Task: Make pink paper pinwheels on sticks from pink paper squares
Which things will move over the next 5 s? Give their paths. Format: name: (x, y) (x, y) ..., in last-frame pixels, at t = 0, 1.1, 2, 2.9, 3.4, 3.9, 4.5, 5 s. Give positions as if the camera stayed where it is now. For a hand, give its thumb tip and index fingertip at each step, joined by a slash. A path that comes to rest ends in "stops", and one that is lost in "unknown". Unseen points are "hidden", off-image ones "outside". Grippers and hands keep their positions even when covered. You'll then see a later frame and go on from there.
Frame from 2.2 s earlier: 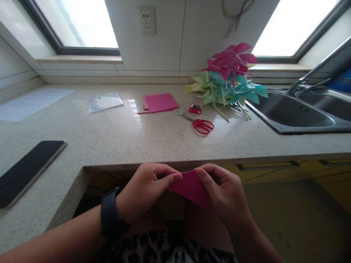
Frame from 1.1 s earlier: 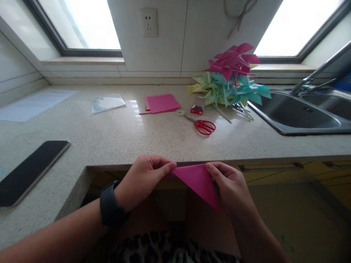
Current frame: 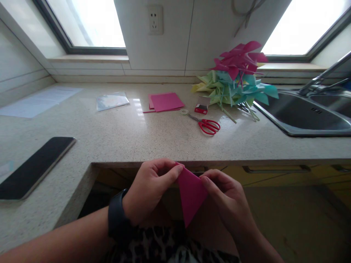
folded pink paper triangle: (191, 192) (189, 195) (193, 171) (186, 146) (187, 155) (180, 144) (185, 154) (186, 154)
left hand: (185, 166)/(186, 172) (185, 170)/(184, 175) (163, 144)/(166, 142) (180, 170)/(182, 149) (171, 166)/(177, 150) (172, 167)/(174, 152) (180, 174)/(182, 154) (185, 177)/(185, 153)
right hand: (201, 179)/(199, 182) (193, 176)/(192, 183) (203, 158)/(201, 163) (170, 167)/(174, 144) (183, 167)/(189, 145) (193, 166)/(193, 141) (195, 168)/(188, 157) (168, 175)/(174, 145)

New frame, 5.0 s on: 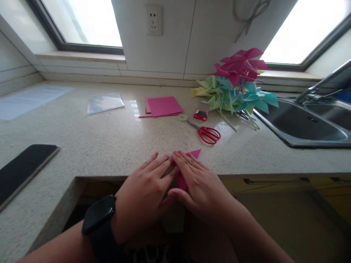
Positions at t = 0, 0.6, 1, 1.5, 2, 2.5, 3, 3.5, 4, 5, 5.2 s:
folded pink paper triangle: (184, 167) (185, 167) (184, 168) (183, 171) (189, 199) (184, 224) (188, 207) (188, 200) (181, 189) (177, 185) (172, 181)
left hand: (183, 195)/(183, 165) (185, 197)/(182, 168) (174, 195)/(182, 168) (172, 182)/(181, 174) (177, 193)/(183, 195) (183, 197)/(180, 205) (185, 190)/(178, 202) (182, 182)/(176, 195) (177, 174)/(175, 184) (186, 194)/(189, 194) (184, 190)/(186, 185)
right hand: (164, 193)/(171, 156) (191, 170)/(193, 152) (194, 167)/(197, 150) (195, 183)/(188, 175) (193, 196)/(191, 197) (185, 186)/(186, 194) (200, 175)/(199, 184) (206, 172)/(205, 178) (205, 175)/(204, 177) (209, 176)/(204, 177) (217, 141)/(214, 143)

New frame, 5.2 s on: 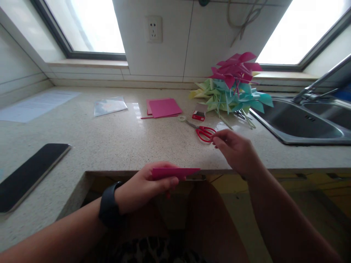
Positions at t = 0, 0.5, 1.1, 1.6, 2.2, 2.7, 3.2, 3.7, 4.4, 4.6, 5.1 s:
folded pink paper triangle: (171, 174) (165, 151) (158, 129) (153, 127) (157, 129) (157, 128) (160, 132) (161, 133) stops
red-handled scissors: (201, 131) (201, 130) (197, 104) (196, 115) (197, 121) (199, 121) (198, 124) stops
left hand: (181, 180)/(184, 178) (168, 142)/(177, 154) (155, 118)/(167, 126) (147, 116)/(160, 124) (152, 116)/(164, 130) (163, 126)/(166, 131) (165, 131)/(168, 141) (168, 135)/(172, 143) stops
right hand: (212, 139)/(210, 141) (202, 135)/(208, 135) (200, 113)/(196, 114) (208, 105)/(198, 130) (208, 109)/(200, 135) (212, 111)/(204, 136) (208, 116)/(204, 141) (210, 116)/(204, 145) (211, 118)/(205, 143) (211, 117)/(206, 143) (207, 122)/(209, 141)

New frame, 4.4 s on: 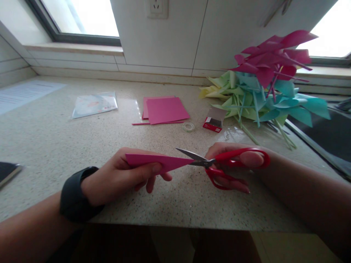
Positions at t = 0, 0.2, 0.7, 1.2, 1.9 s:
left hand: (162, 166)/(171, 175) (162, 166)/(171, 173) (160, 167)/(171, 172) (161, 166)/(170, 172) (161, 163)/(171, 156)
right hand: (252, 150)/(229, 187) (254, 150)/(232, 188) (243, 158)/(237, 183) (239, 160)/(237, 181) (233, 161)/(239, 178)

